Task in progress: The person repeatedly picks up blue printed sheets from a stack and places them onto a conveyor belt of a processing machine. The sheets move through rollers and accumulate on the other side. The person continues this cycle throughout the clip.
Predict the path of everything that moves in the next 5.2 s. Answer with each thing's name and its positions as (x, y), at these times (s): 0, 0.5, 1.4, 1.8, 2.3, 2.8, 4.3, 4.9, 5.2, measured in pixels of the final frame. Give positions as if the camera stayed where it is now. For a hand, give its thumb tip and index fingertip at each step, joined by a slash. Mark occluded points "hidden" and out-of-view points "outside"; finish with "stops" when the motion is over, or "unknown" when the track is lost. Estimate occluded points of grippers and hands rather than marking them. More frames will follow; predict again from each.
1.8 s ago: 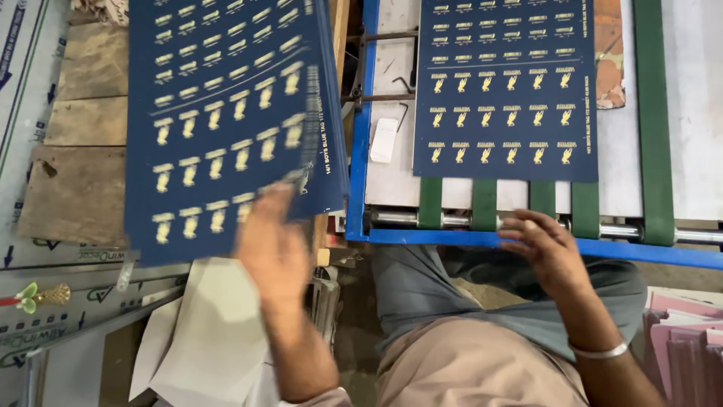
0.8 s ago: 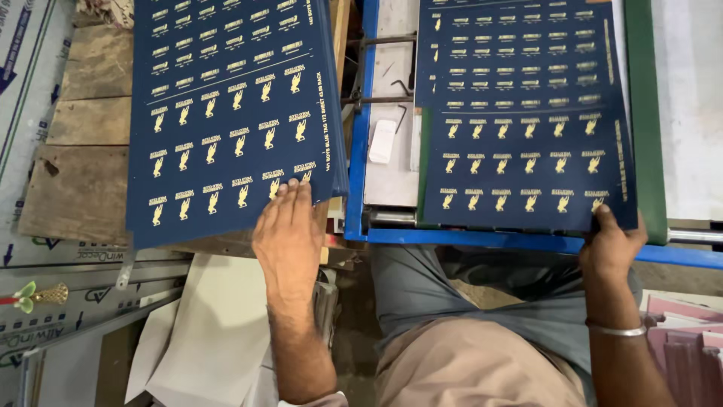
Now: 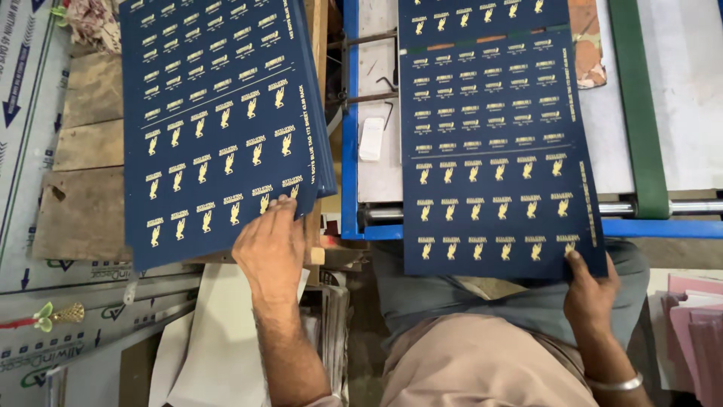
blue sheet with gold print: (497, 153) (495, 127) (478, 69) (478, 69) (478, 69) hidden hidden hidden hidden
blue sheet with gold print: (215, 122) (215, 122) (214, 127) (309, 141) (478, 100) (503, 131) (498, 68) (493, 30) (493, 30)
blue sheet with gold print: hidden hidden hidden (205, 138) (205, 138) (205, 138) (205, 138) (224, 133) (320, 184)
left hand: (293, 216)/(290, 200) (296, 219)/(296, 204) (271, 218)/(264, 199) (412, 241)/(411, 208) (302, 219)/(281, 193) (294, 219)/(277, 194) (291, 224)/(285, 206) (286, 228)/(280, 208) (400, 262)/(403, 239)
right hand: (571, 252)/(578, 242) (564, 194)/(570, 188) (542, 236)/(531, 228) (443, 240)/(422, 221) (571, 179)/(584, 163) (578, 224)/(586, 212) (570, 165)/(561, 165) (548, 236)/(533, 227) (463, 285)/(442, 246)

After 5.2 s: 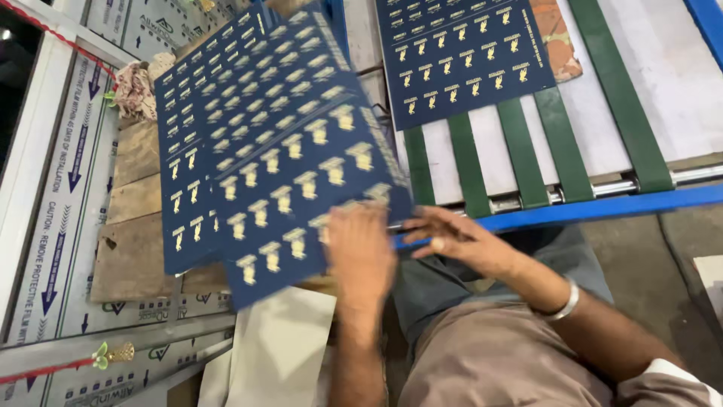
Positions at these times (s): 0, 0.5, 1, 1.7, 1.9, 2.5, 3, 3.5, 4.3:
blue sheet with gold print: (296, 158) (457, 81) (464, 114) (448, 74) (443, 66) (385, 23) (385, 23) (385, 23) hidden
blue sheet with gold print: (186, 147) (186, 147) (186, 147) (186, 147) (186, 147) (223, 115) (328, 105) (460, 77) (432, 97)
left hand: (381, 230)/(379, 208) (317, 202)/(284, 177) (293, 201)/(286, 176) (306, 209)/(289, 181) (305, 208)/(289, 180) (309, 191)/(306, 168) (349, 193)/(316, 163) (288, 172)/(275, 164) (302, 204)/(289, 183)
right hand: (435, 239)/(415, 212) (543, 150)/(566, 142) (561, 200)/(565, 194) (539, 144)/(554, 133) (536, 138)/(537, 144) (461, 173)/(453, 166) (492, 144)/(490, 139) (579, 138)/(581, 127) (559, 194)/(561, 184)

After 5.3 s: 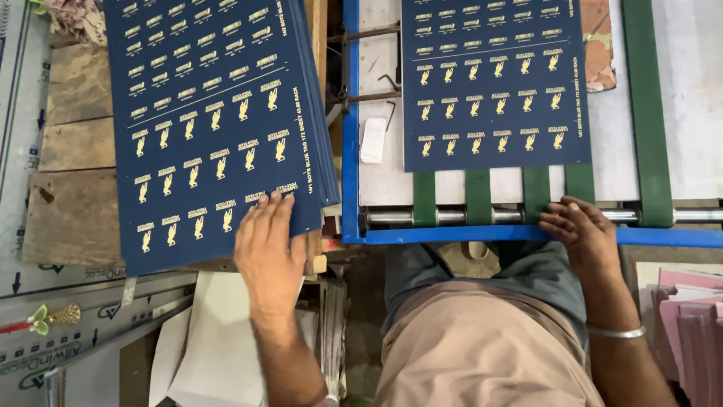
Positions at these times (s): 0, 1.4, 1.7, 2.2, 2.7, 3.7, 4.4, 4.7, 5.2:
blue sheet with gold print: (212, 124) (516, 102) (501, 138) (496, 120) (494, 79) outside stops
blue sheet with gold print: hidden (204, 117) (204, 117) (204, 117) (204, 117) (322, 143) (497, 102) (494, 132) (489, 121)
left hand: (294, 230)/(288, 197) (297, 208)/(288, 179) (296, 210)/(291, 190) (305, 216)/(292, 195) (306, 218)/(294, 197) (445, 250)/(424, 207) (288, 204)/(279, 181) (291, 207)/(287, 187) (302, 214)/(292, 194)
right hand: (574, 206)/(563, 199) (594, 185)/(601, 172) (581, 235)/(586, 226) (570, 217)/(574, 208) (565, 180)/(562, 175) (457, 193)/(445, 180) (584, 181)/(591, 168) (582, 227)/(588, 214) (573, 216)/(576, 208)

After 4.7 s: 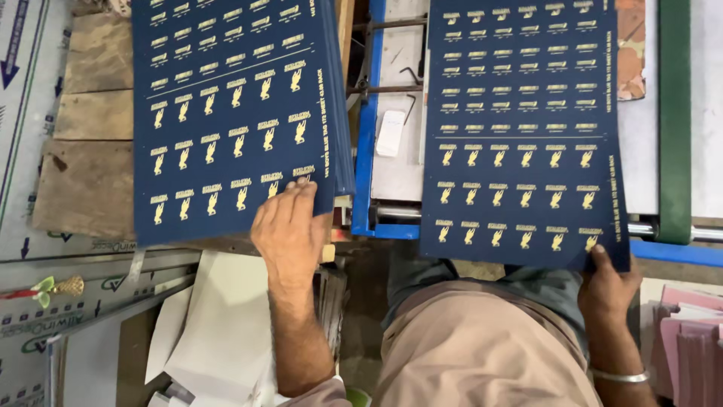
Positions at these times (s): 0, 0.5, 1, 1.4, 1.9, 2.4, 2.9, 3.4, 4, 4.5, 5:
blue sheet with gold print: (522, 145) (519, 134) (523, 98) (520, 70) (520, 70) (520, 70) (520, 70) (520, 70) hidden hidden hidden
blue sheet with gold print: (228, 107) (228, 107) (228, 107) (227, 107) (288, 125) (461, 112) (550, 124) (525, 151) (525, 95) (517, 63) (517, 63)
blue sheet with gold print: hidden hidden hidden hidden (228, 98) (228, 98) (228, 98) (228, 98) (228, 98) (228, 100) (282, 121)
left hand: (312, 202)/(310, 182) (321, 211)/(315, 190) (323, 215)/(317, 190) (290, 216)/(288, 179) (375, 220)/(370, 190) (362, 218)/(334, 180) (323, 196)/(314, 169) (318, 210)/(315, 186) (322, 214)/(319, 188) (296, 213)/(287, 186) (378, 215)/(368, 190)
right hand: (597, 247)/(605, 235) (589, 235)/(593, 227) (585, 194)/(585, 188) (554, 215)/(544, 206) (485, 227)/(467, 203) (562, 184)/(581, 169) (610, 227)/(627, 216) (588, 259)/(594, 248) (583, 191)/(597, 184) (564, 217)/(552, 211) (479, 226)/(461, 207)

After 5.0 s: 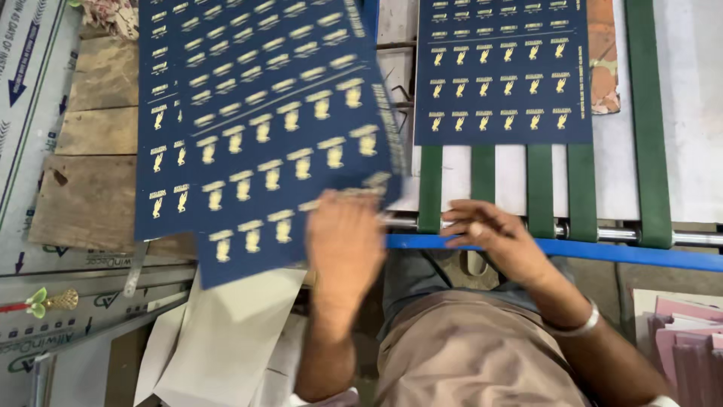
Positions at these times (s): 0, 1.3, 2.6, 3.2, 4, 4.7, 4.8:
blue sheet with gold print: (288, 130) (517, 148) (501, 80) (519, 46) stops
blue sheet with gold print: (162, 124) (162, 124) (162, 124) (224, 116) (469, 115) (508, 138) (507, 133)
left hand: (379, 219)/(369, 195) (322, 202)/(317, 179) (329, 222)/(321, 190) (277, 194)/(272, 181) (320, 209)/(302, 176) (311, 217)/(309, 190) (313, 218)/(309, 191)
right hand: (477, 229)/(458, 211) (583, 247)/(595, 234) (562, 162)/(554, 161) (499, 197)/(486, 190) (574, 181)/(579, 171) (580, 241)/(584, 232) (579, 237)/(583, 229)

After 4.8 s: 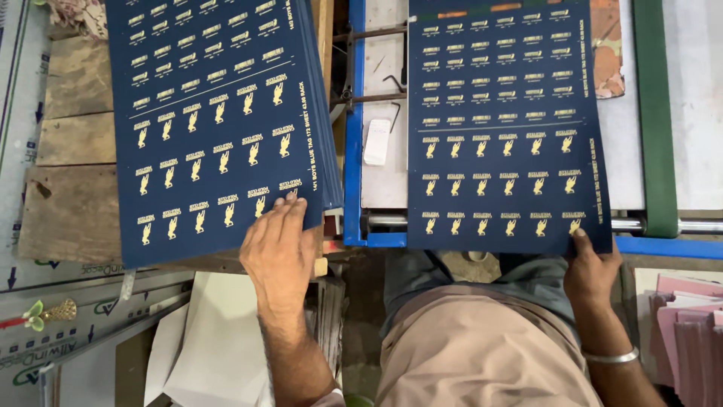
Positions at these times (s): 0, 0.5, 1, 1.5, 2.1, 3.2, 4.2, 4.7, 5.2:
blue sheet with gold print: (505, 130) (503, 92) (496, 67) (496, 67) hidden hidden hidden hidden hidden
blue sheet with gold print: (211, 121) (211, 121) (203, 123) (326, 148) (508, 102) (504, 111) (469, 69) stops
blue sheet with gold print: hidden hidden hidden (202, 125) (202, 125) (202, 125) (211, 141) (363, 135) (525, 114)
left hand: (305, 227)/(300, 200) (311, 233)/(303, 206) (275, 222)/(271, 196) (457, 260)/(448, 218) (332, 215)/(305, 180) (322, 222)/(318, 202) (298, 227)/(292, 195) (405, 260)/(382, 219) (303, 218)/(293, 191)
right hand: (580, 232)/(583, 223) (573, 176)/(581, 167) (535, 197)/(524, 191) (461, 212)/(446, 210) (604, 182)/(611, 172) (591, 208)/(595, 198) (491, 207)/(475, 197) (498, 193)/(497, 171) (605, 200)/(631, 189)

